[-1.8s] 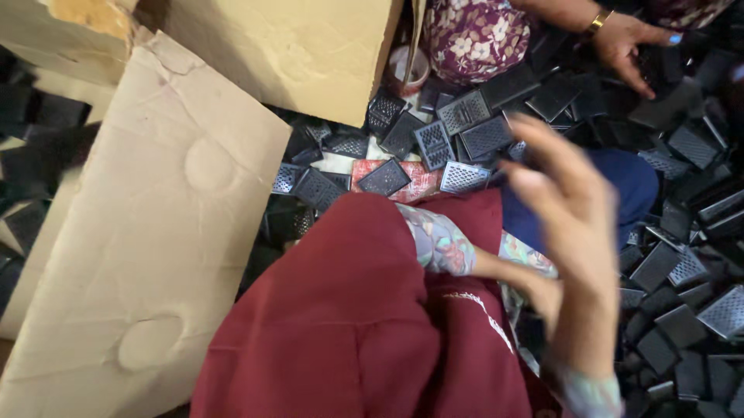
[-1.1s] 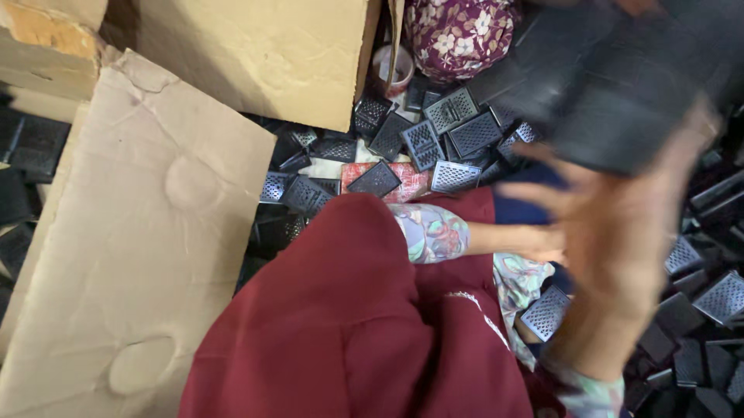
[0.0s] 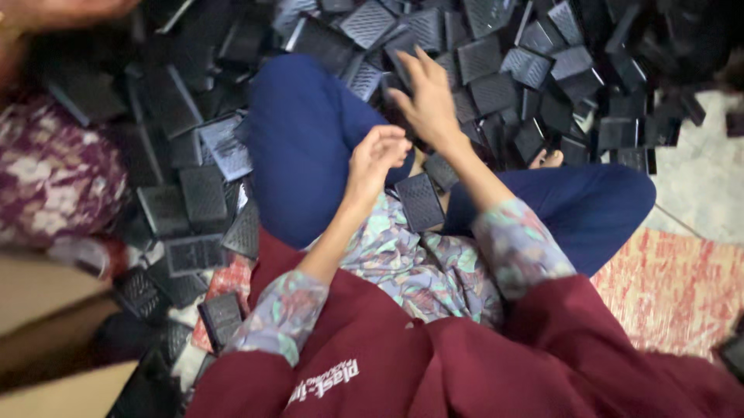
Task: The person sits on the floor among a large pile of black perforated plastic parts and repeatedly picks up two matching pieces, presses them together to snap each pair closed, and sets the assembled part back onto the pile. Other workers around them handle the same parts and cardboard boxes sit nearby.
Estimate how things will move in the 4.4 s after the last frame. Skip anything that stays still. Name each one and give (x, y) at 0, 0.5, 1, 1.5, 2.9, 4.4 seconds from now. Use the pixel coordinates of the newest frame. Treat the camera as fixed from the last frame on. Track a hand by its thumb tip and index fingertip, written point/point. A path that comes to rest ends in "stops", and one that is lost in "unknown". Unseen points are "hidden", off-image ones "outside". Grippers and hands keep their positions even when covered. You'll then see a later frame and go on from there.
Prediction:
black perforated plastic case: (420, 202) (428, 218) (427, 231) (379, 59) hidden hidden
left hand: (401, 143)/(403, 137) (420, 215)/(425, 190) (417, 209)/(423, 187) (358, 46)/(357, 28) (391, 91)/(394, 90) (393, 99)/(399, 82)

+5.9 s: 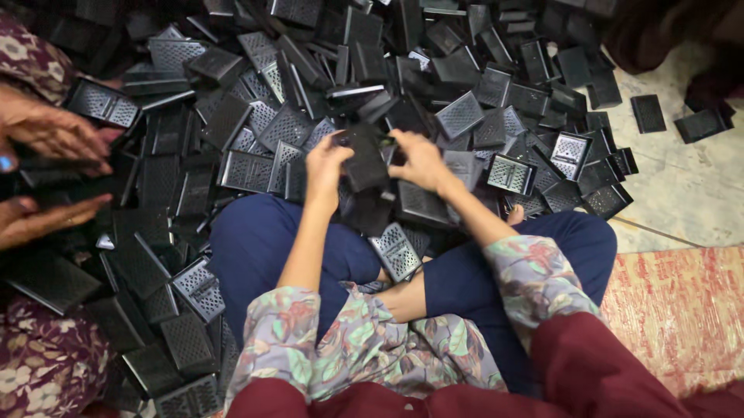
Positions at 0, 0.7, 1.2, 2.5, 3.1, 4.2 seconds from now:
black perforated plastic case: (364, 159) (411, 218) (395, 220) (275, 306) (281, 407) (265, 395)
black perforated plastic case: hidden hidden hidden hidden (432, 264) (286, 273)
left hand: (349, 149)/(346, 137) (364, 204)/(339, 161) (341, 186)/(355, 174) (283, 269)/(282, 249) (317, 361)/(328, 327) (288, 216)/(316, 194)
right hand: (386, 168)/(389, 135) (354, 215)/(366, 184) (339, 219)/(350, 188) (335, 286)/(336, 265) (452, 254)/(458, 236) (396, 194)/(407, 178)

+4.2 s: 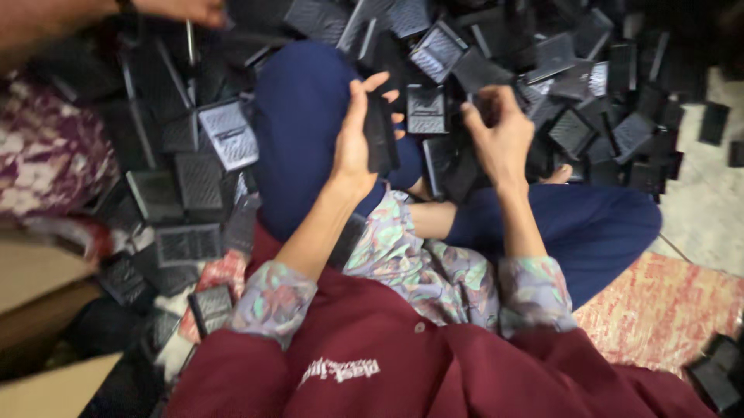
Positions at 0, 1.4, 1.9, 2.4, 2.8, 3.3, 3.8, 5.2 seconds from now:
black perforated plastic case: (379, 131) (379, 133) (329, 174) (303, 179) stops
black perforated plastic case: hidden hidden hidden (440, 165) (405, 136) (407, 144) (359, 115) (413, 104)
black perforated plastic half: hidden hidden hidden hidden hidden (488, 77) (463, 146) (424, 100)
left hand: (354, 87)/(386, 77) (334, 90)/(365, 96) (309, 88)/(301, 88) (403, 122)/(397, 101) (375, 97)/(417, 88) (384, 103)/(415, 100) (363, 132)/(362, 99) (390, 64)/(414, 52)
right hand: (465, 110)/(482, 97) (381, 170)/(394, 131) (343, 165)/(348, 136) (427, 137)/(435, 127) (490, 92)/(499, 72) (476, 85)/(487, 62) (449, 149)/(472, 99) (422, 112)/(439, 72)

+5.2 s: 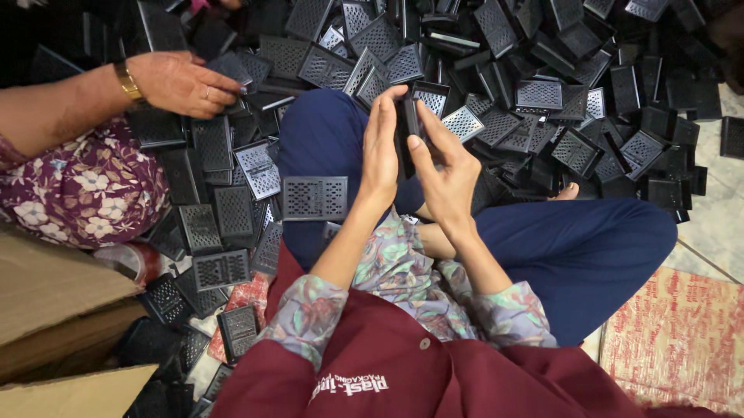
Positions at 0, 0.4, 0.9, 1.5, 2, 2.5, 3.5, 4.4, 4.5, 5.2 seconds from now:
black perforated plastic case: (331, 235) (331, 235) (343, 248) (351, 257) (370, 207) hidden hidden hidden hidden hidden
black perforated plastic case: (405, 134) (402, 140) (427, 142) (319, 206) (434, 156) hidden hidden hidden hidden hidden
left hand: (382, 102)/(405, 92) (382, 112)/(409, 108) (384, 121)/(394, 116) (362, 275)/(330, 272) (386, 184)/(382, 165) (385, 162)/(391, 160) outside (346, 127)/(354, 110) (348, 128)/(356, 113) (346, 94)/(364, 102)
right hand: (411, 140)/(423, 105) (405, 149)/(415, 119) (430, 156)/(440, 136) (327, 220)/(326, 183) (447, 171)/(426, 154) (244, 399)/(171, 384) (421, 212)/(411, 210) (404, 169)/(398, 164) (403, 137)/(393, 133) (387, 155)/(384, 123)

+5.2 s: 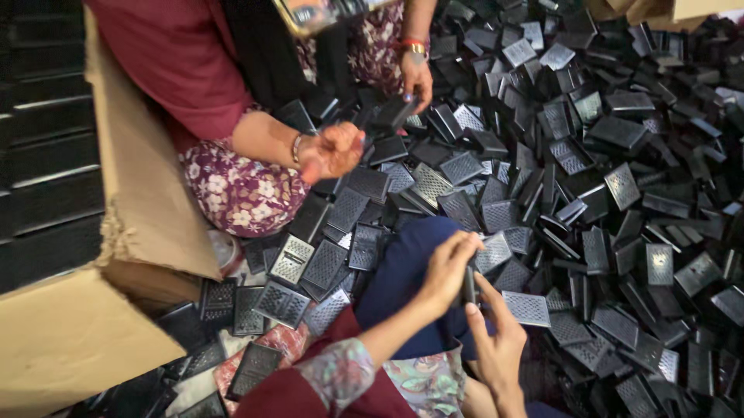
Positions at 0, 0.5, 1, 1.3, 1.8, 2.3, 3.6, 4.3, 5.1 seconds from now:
black perforated plastic case: (470, 284) (466, 281) (464, 267) (472, 288) (487, 299) (485, 300) (490, 296) (477, 323) (452, 328)
left hand: (469, 238)/(476, 251) (464, 244)/(472, 259) (481, 260)/(477, 260) (456, 248)/(461, 255) (469, 275)/(461, 278) (473, 281)/(465, 282) (485, 299)/(480, 274) (479, 297)/(480, 288) outside
right hand: (477, 303)/(487, 276) (465, 299)/(475, 272) (462, 292)/(476, 261) (468, 305)/(486, 282) (489, 302)/(494, 288) (489, 301)/(493, 293) (501, 301)/(503, 290) (470, 316)/(486, 304) (458, 344)/(464, 329)

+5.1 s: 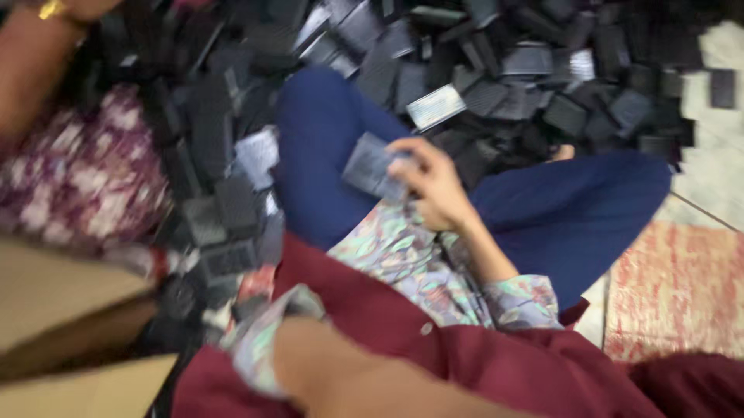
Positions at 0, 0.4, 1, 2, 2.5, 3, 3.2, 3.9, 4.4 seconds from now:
black perforated plastic case: (375, 166) (357, 260) (369, 244) stops
black perforated plastic case: hidden hidden hidden hidden hidden hidden outside (407, 127) (397, 156)
left hand: outside outside (460, 335)/(503, 305) (469, 374)/(526, 361) (493, 333)/(538, 331) (419, 119)/(456, 136) (381, 94)/(406, 103) (388, 95)/(399, 84) (384, 108)/(380, 105)
right hand: (393, 175)/(392, 158) (354, 235)/(358, 229) (366, 198)/(360, 197) (368, 199)/(359, 202) (384, 139)/(378, 141) (397, 9)/outside (432, 11)/outside (425, 142)/(412, 108) (409, 150)/(399, 135)

